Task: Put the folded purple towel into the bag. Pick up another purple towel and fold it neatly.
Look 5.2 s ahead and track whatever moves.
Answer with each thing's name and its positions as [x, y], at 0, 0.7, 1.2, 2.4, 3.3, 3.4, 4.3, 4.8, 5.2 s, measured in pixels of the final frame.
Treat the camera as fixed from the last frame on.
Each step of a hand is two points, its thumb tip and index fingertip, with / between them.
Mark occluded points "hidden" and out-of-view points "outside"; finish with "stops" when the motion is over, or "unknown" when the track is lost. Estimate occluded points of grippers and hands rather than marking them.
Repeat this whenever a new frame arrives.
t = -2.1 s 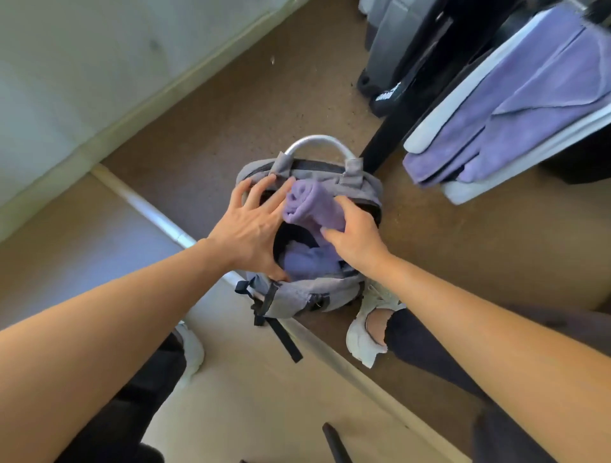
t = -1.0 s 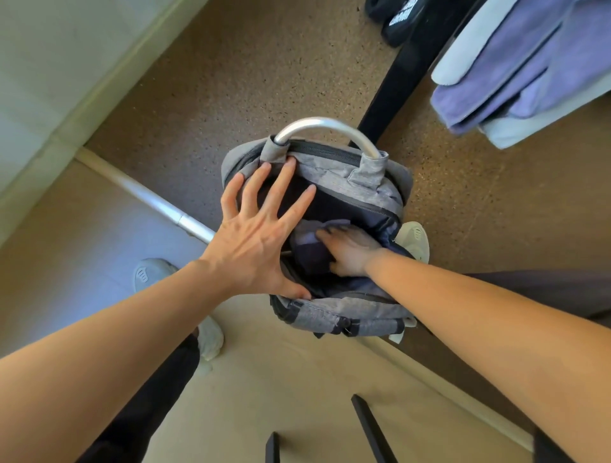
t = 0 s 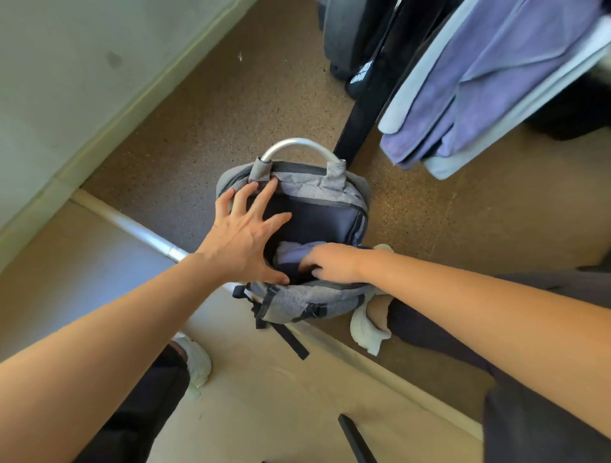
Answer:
light purple folded towel: [296, 254] [320, 256] [320, 256] [320, 256] hidden hidden hidden hidden hidden
purple towel: [492, 76] [492, 76] [509, 45] [524, 173] outside outside outside [343, 425] [388, 401]
gray backpack with metal handle: [298, 239] [307, 262] stops
left hand: [289, 282]/[287, 214] [394, 175]/[401, 170] [509, 66]/[484, 79] [560, 87]/[508, 31] outside outside [250, 452]/[238, 456] [278, 410]/[286, 422] [288, 443]/[307, 342]
right hand: [316, 272]/[303, 274] [478, 101]/[495, 89] [546, 81]/[594, 23] [516, 95]/[592, 31] [382, 443]/[380, 430] [379, 414]/[382, 406] outside outside/[356, 438] [512, 353]/[379, 353]

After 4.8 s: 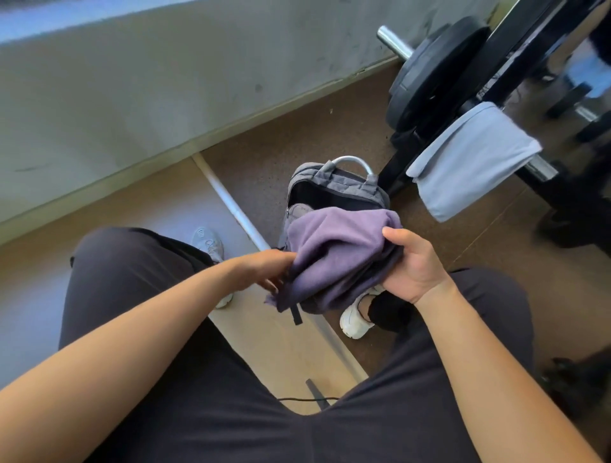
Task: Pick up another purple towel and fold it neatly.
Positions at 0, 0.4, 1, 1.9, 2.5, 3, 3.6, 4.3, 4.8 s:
purple towel: [336, 256] [360, 241] [325, 253] [320, 242] [321, 245] [319, 237] [319, 236] [324, 251] [310, 273]
left hand: [299, 267]/[297, 284] [307, 258]/[333, 219] [292, 209]/[297, 213] [254, 203]/[254, 219] [260, 212]/[260, 196] [243, 207]/[246, 183] [232, 191]/[241, 190] [304, 236]/[285, 241] [318, 249]/[320, 260]
right hand: [377, 235]/[346, 225] [408, 204]/[364, 210] [364, 234]/[363, 229] [411, 213]/[405, 218] [408, 240]/[404, 218] [407, 235]/[403, 212] [403, 233]/[409, 233] [360, 235]/[367, 240] [313, 266]/[328, 250]

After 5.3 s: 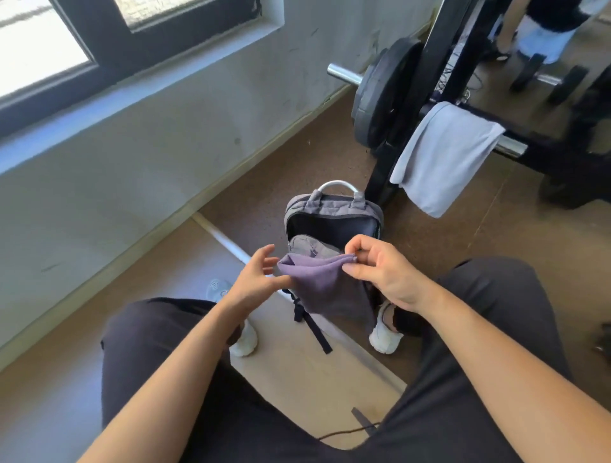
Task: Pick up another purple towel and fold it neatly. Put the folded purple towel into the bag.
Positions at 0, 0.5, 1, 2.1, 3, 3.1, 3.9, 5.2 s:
purple towel: [323, 283] [328, 287] [292, 276] [319, 258] [320, 262] [319, 256] [320, 269] [347, 278]
left hand: [298, 284]/[280, 249] [308, 260]/[313, 281] [252, 229]/[285, 235] [296, 256]/[296, 249] [298, 271]/[277, 241] [292, 266]/[272, 236] [279, 277]/[278, 270] [332, 279]/[334, 246]
right hand: [343, 268]/[345, 264] [357, 244]/[355, 247] [318, 287]/[312, 286] [344, 242]/[348, 231] [345, 262]/[351, 230] [347, 258]/[352, 230] [364, 247]/[358, 260] [348, 282]/[348, 272]

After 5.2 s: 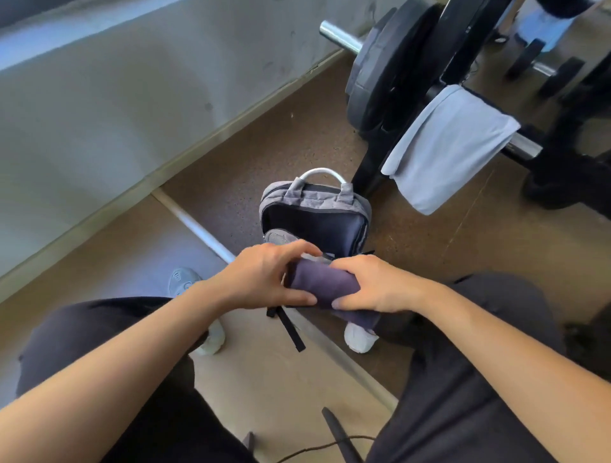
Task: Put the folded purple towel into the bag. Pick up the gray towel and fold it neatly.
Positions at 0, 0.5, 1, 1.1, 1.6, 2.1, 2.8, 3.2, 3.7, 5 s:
purple towel: [329, 286] [338, 201] [317, 240] [313, 245] [308, 254] [306, 255] [306, 254] [313, 253] stops
gray towel: [449, 147] [449, 147] [449, 147] [449, 147] [449, 147] [449, 147] [449, 147] [449, 147] [449, 147] [380, 177]
gray backpack with metal handle: [315, 234] [313, 230] [310, 222] [310, 222] [309, 223] [309, 223] [314, 224] [313, 228] [341, 242] [341, 242]
left hand: [314, 301]/[318, 255] [299, 243]/[303, 218] [299, 259]/[302, 203] [299, 257]/[303, 201] [297, 258]/[302, 202] [297, 254]/[301, 200] [300, 256]/[304, 200] [301, 252]/[307, 203] [307, 224]/[312, 217] [413, 160]/[424, 144]
right hand: [332, 302]/[333, 288] [338, 207]/[340, 193] [324, 247]/[327, 240] [323, 252]/[324, 245] [320, 255]/[319, 244] [332, 260]/[300, 255] [321, 263]/[302, 256] [324, 249]/[312, 228] [423, 161]/[427, 159] [468, 133]/[457, 124]

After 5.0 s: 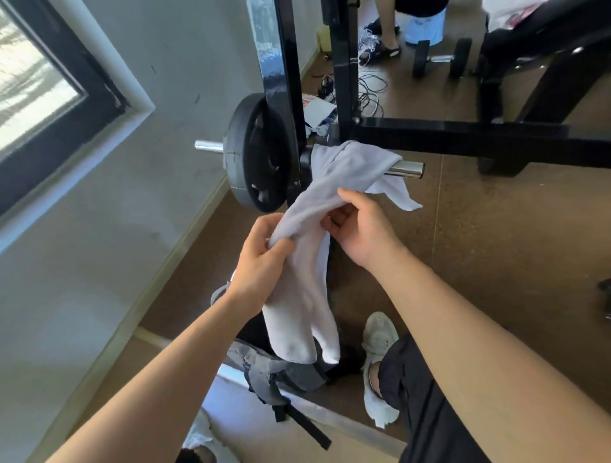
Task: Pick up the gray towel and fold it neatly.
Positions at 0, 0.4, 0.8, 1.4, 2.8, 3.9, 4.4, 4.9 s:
gray towel: [307, 243] [314, 240] [298, 236] [268, 210] [287, 270] [244, 372] [244, 439] [261, 422]
white towel: [396, 191] [396, 191] [340, 211] [358, 216] [317, 185] [323, 192] stops
left hand: [292, 244]/[295, 224] [288, 223]/[301, 227] [267, 214]/[283, 214] [238, 169]/[258, 174] [240, 214]/[265, 219] [167, 370]/[201, 368] [170, 444]/[205, 432] [199, 448]/[195, 427]
right hand: [335, 193]/[327, 186] [307, 218]/[319, 196] [351, 202]/[348, 200] [362, 213]/[365, 216] [329, 183]/[337, 147] [275, 371]/[267, 373] outside/[215, 460] [237, 427]/[245, 440]

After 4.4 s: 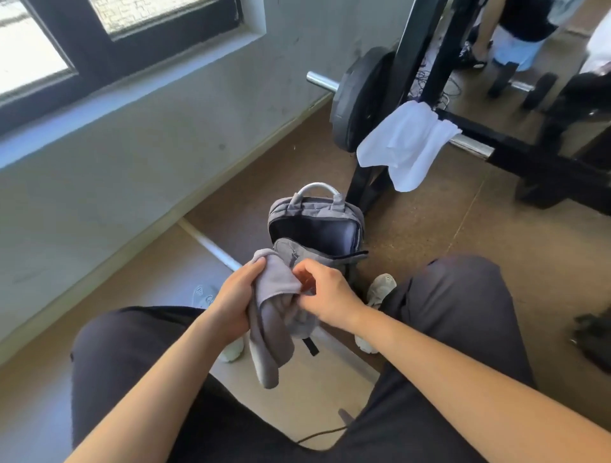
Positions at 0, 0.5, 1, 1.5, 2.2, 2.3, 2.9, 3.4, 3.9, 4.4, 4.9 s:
gray towel: [275, 307] [288, 302] [334, 300] [341, 267] [301, 270] [300, 276] [270, 269] [274, 294] [272, 293] [244, 287] [271, 265]
left hand: [263, 262]/[279, 269] [279, 273]/[271, 265] [303, 298]/[299, 318] [305, 289]/[314, 297] [220, 235]/[230, 245] [216, 236]/[228, 244] [171, 230]/[174, 235] [193, 244]/[183, 262] [215, 252]/[213, 265] [224, 233]/[223, 249] [222, 210]/[229, 218]
right hand: [294, 299]/[292, 281] [306, 270]/[308, 281] [324, 242]/[330, 267] [369, 212]/[345, 219] [349, 249]/[350, 255] [357, 239]/[352, 243] [368, 246]/[358, 240] [357, 246]/[357, 233] [362, 255]/[357, 250] [306, 300]/[308, 266] [330, 280]/[324, 278]

